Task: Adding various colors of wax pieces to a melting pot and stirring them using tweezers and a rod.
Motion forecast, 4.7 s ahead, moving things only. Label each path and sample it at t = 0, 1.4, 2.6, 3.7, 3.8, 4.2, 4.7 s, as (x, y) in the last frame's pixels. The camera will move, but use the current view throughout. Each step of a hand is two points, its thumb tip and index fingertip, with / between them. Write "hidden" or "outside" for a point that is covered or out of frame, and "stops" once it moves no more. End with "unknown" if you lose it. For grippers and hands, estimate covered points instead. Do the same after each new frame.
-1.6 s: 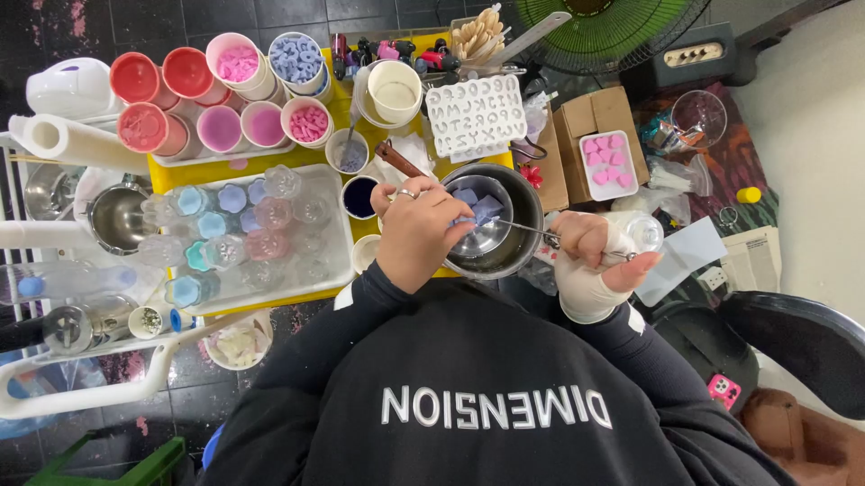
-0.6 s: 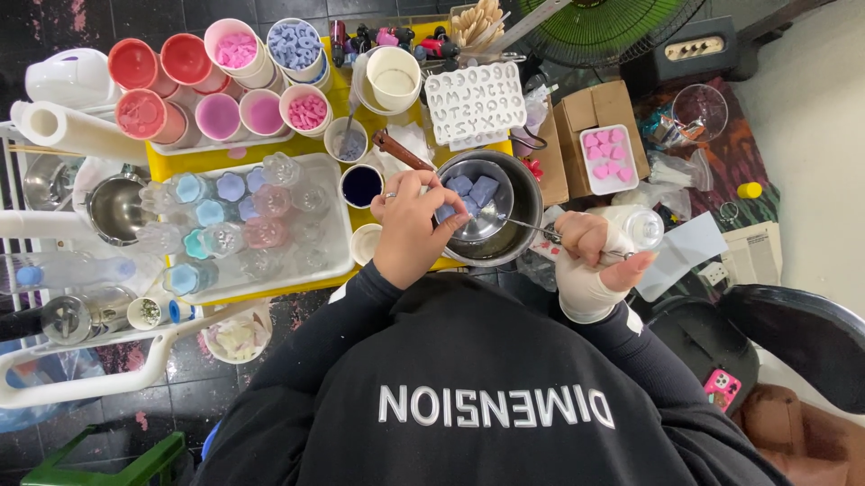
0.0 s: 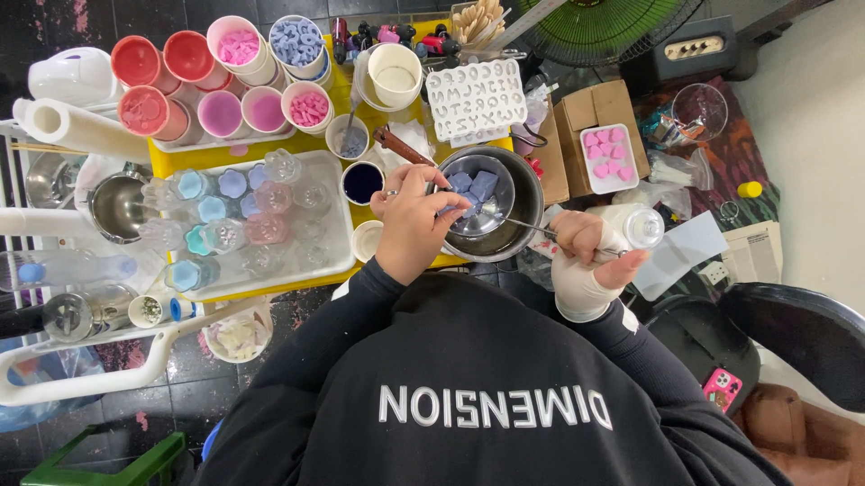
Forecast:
thin metal rod: (554, 234) (551, 231) (548, 212) (529, 217) stops
left hand: (462, 213)/(463, 207) (480, 219)/(479, 212) (467, 226)/(464, 203) (443, 266)/(436, 210) (439, 269)/(432, 215) (434, 266)/(426, 208) (414, 230)/(442, 226)
right hand: (648, 260)/(587, 261) (644, 263)/(580, 260) (637, 238)/(573, 231) (564, 254)/(541, 242) stops

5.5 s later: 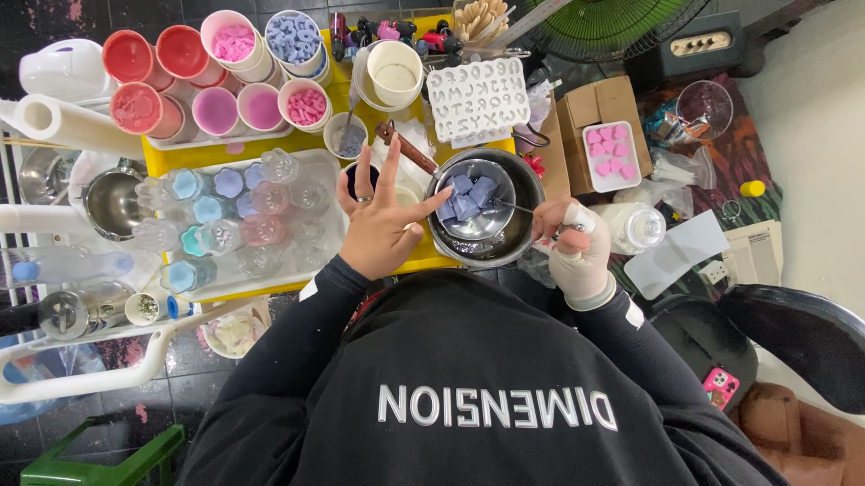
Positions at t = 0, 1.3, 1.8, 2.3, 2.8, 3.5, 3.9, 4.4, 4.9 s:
left hand: (426, 220)/(447, 195) (430, 204)/(425, 205) (414, 196)/(443, 196) (442, 218)/(455, 182) (443, 230)/(449, 175) (442, 239)/(455, 182) (442, 242)/(437, 179) (359, 226)/(405, 194) (289, 222)/(267, 198)
right hand: (572, 248)/(547, 234) (573, 252)/(546, 237) (584, 263)/(552, 246) (590, 267)/(554, 249) (600, 273)/(577, 256) (578, 226)/(557, 233) (578, 226)/(554, 232) (570, 226)/(547, 228) (556, 220)/(552, 212)

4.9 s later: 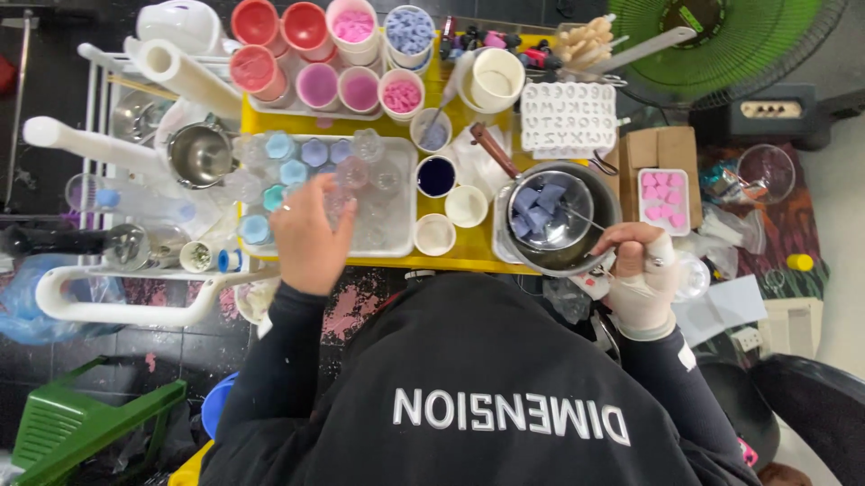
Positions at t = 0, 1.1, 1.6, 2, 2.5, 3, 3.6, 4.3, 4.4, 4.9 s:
thin metal rod: (603, 231) (604, 236) (604, 237) (606, 238) (622, 248) (656, 255) (605, 281) (577, 285) (572, 285) (557, 281)
clear plastic mold for lavender wax: (341, 151) (341, 151) (339, 151) (322, 143) (445, 206) (534, 244) (550, 254) (539, 258) stops
left hand: (355, 206)/(339, 180) (335, 159)/(353, 131) (343, 164)/(349, 129) (341, 163)/(322, 113) (388, 206)/(387, 156) (511, 282)/(512, 224) (533, 265)/(533, 210) (522, 266)/(536, 222) (524, 267)/(529, 232) (527, 270)/(530, 240)
right hand: (625, 248)/(618, 240) (631, 254)/(619, 241) (634, 256)/(617, 242) (635, 255)/(620, 242) (656, 281)/(642, 257) (786, 329)/(689, 287) (755, 334)/(645, 319) (686, 335)/(606, 322) (661, 339)/(594, 324) (631, 312)/(577, 310)

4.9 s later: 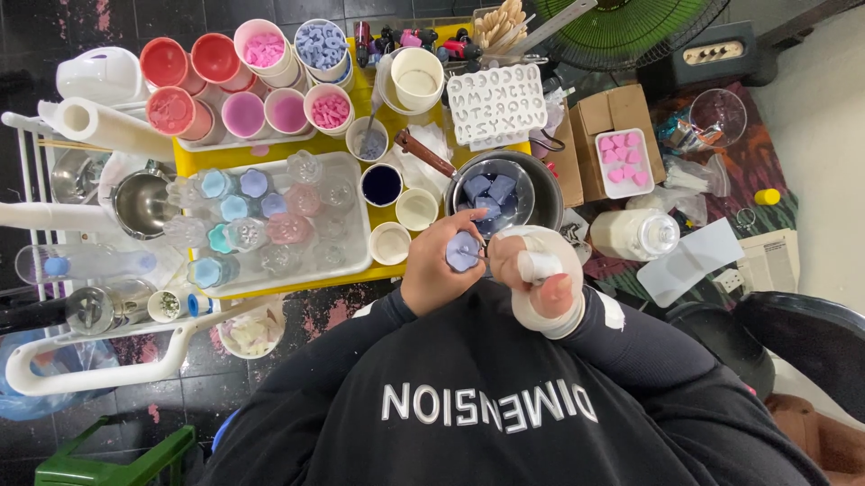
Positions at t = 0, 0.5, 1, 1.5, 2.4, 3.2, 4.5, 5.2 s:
thin metal rod: (497, 263) (538, 228) (565, 189) (569, 184) (575, 168) (564, 198) (541, 208) (544, 215)
clear plastic mold for lavender wax: (462, 251) (470, 232) (483, 204) (486, 203) (484, 202) (439, 208) hidden hidden
left hand: (480, 256)/(476, 226) (479, 245)/(486, 185) (482, 215)/(500, 155) (488, 219)/(507, 163) (487, 219)/(505, 160) (475, 223)/(445, 148) (350, 270)/(281, 213) (335, 280)/(319, 224)
right hand: (564, 283)/(525, 289) (653, 234)/(576, 246) (674, 184)/(599, 198) (677, 175)/(605, 190) (697, 141)/(621, 167) (643, 183)/(609, 209) (597, 194)/(561, 189) (601, 208)/(566, 202)

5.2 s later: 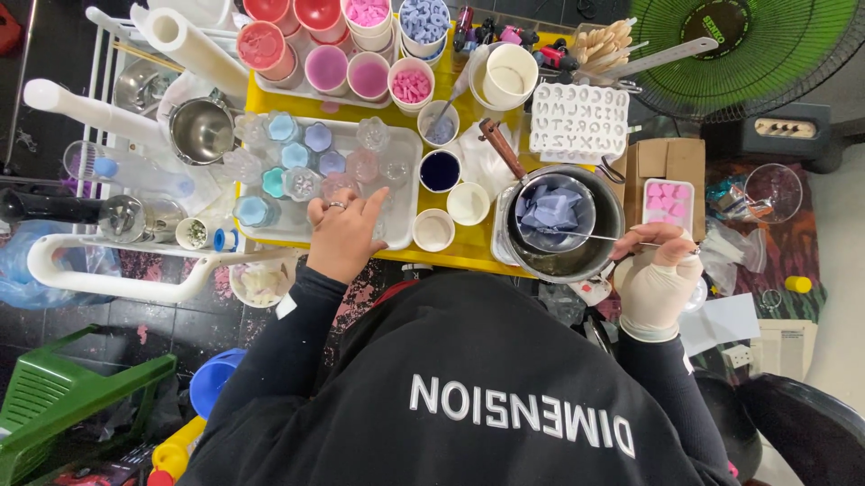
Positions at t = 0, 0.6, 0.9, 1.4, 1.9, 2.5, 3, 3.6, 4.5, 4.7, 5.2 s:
thin metal rod: (618, 240) (629, 244) (629, 247) (628, 249) (633, 248) (643, 251) (663, 261) (662, 287) (598, 288) (589, 283) (586, 270)
clear plastic mold for lavender wax: (318, 138) (318, 138) (322, 136) (328, 134) (335, 132) (366, 108) (484, 195) (529, 223) (522, 240) stops
left hand: (382, 248)/(386, 189) (353, 177)/(349, 173) (327, 129)/(322, 113) (325, 122)/(316, 105) (349, 147)/(331, 103) (371, 123)/(340, 75) (489, 211)/(495, 148) (542, 240)/(554, 173) (533, 250)/(547, 204) stops
right hand: (686, 248)/(642, 233) (706, 262)/(655, 242) (706, 271)/(654, 251) (705, 274)/(651, 256) (711, 272)/(655, 254) (725, 279)/(670, 253) (777, 319)/(681, 282) (825, 361)/(690, 323) (688, 369)/(591, 327) (674, 344)/(581, 317) (681, 315)/(581, 305)

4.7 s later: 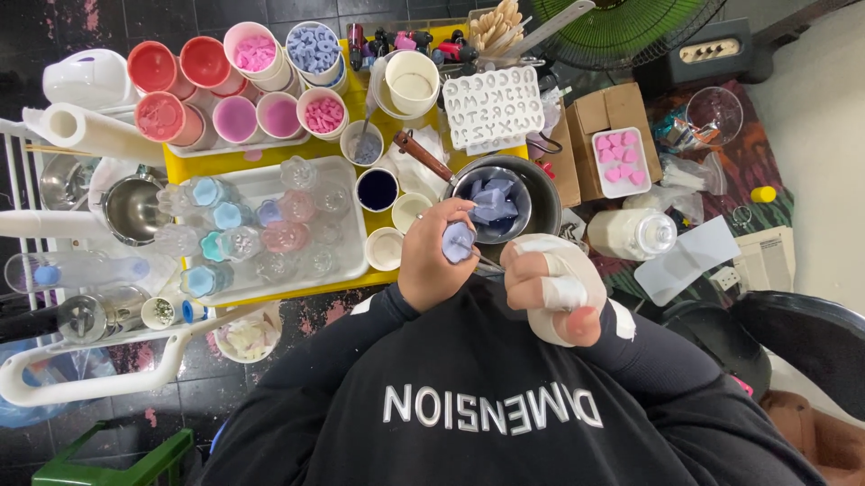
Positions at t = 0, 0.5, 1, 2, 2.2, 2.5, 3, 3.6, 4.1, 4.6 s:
thin metal rod: (510, 273) (506, 260) (541, 231) (549, 220) (539, 234) (537, 223) (538, 218) (540, 201) (543, 217) (521, 264)
clear plastic mold for lavender wax: (458, 242) (460, 243) (468, 232) (467, 231) (469, 234) (470, 237) (470, 237) (471, 234) (470, 232) (473, 226)
left hand: (474, 246)/(467, 203) (474, 250)/(472, 204) (477, 238)/(488, 188) (476, 234)/(489, 186) (476, 236)/(493, 190) (477, 239)/(495, 196) (476, 245)/(497, 197) (479, 238)/(501, 193) (475, 235)/(495, 188) (477, 232)/(493, 177)
right hand: (592, 314)/(517, 305) (592, 284)/(517, 292) (660, 255)/(562, 255) (654, 216)/(579, 224) (651, 261)/(563, 256) (645, 229)/(566, 245) (601, 202)/(554, 215) (643, 170)/(572, 207) (663, 223)/(573, 240) (582, 333)/(542, 299)

